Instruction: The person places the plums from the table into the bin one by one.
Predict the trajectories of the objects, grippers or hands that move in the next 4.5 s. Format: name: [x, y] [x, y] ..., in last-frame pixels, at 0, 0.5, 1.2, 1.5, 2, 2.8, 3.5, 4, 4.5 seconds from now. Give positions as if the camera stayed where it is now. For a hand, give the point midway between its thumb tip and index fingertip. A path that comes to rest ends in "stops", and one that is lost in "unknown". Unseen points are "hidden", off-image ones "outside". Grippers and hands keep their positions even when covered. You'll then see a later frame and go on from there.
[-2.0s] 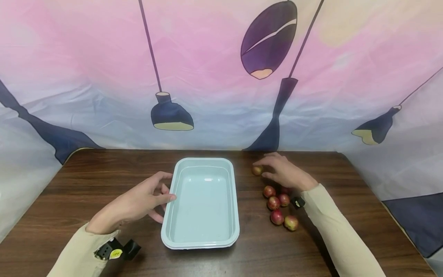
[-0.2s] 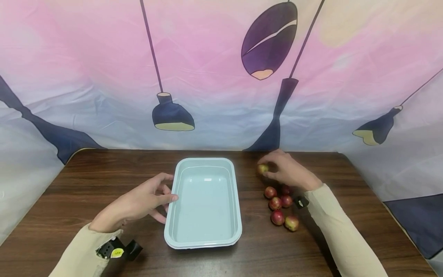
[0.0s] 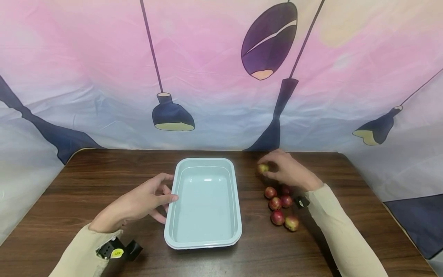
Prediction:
yellow-red plum: [262, 168] [262, 167] [262, 166] [261, 166] [261, 167] [258, 169] [252, 176] [248, 179] [245, 185]
right hand: [256, 170] [256, 168] [255, 168] [254, 168] [253, 170] [249, 172] [242, 179] [239, 182] [236, 187]

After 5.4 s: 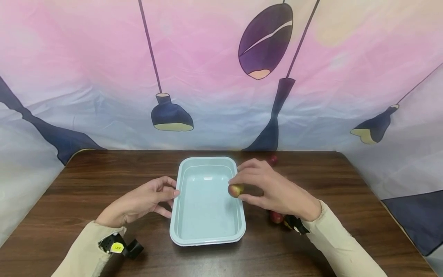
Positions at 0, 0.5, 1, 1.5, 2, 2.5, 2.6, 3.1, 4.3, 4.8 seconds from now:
yellow-red plum: [235, 190] [233, 194] [231, 199] [226, 215] stops
right hand: [229, 195] [227, 200] [224, 204] [226, 202] [232, 190] [241, 177] [242, 175] [246, 172] [257, 164] [260, 163]

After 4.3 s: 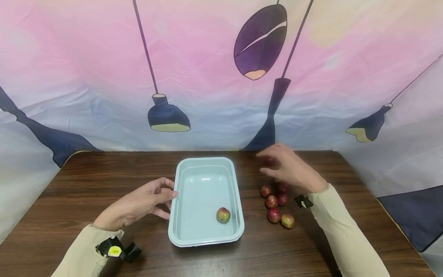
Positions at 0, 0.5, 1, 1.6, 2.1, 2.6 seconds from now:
right hand: [254, 164] [257, 163] [260, 162] [263, 162] stops

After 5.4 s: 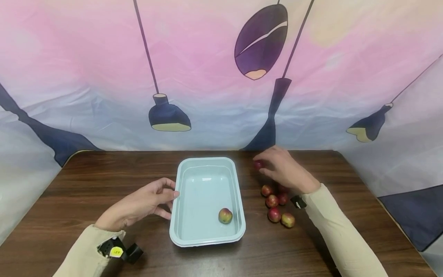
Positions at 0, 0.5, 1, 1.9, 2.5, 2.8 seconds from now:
right hand: [251, 166] [252, 165] [250, 166] [247, 167] [245, 169] [243, 171]

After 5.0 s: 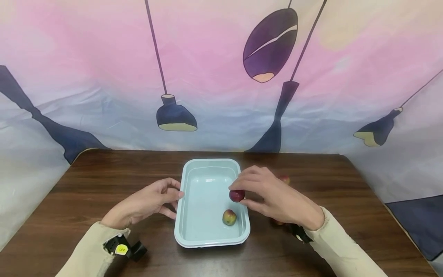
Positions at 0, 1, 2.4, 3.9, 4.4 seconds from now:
dark red plum: [237, 195] [200, 184] stops
right hand: [230, 200] [234, 197] [257, 197] [263, 205] [266, 207]

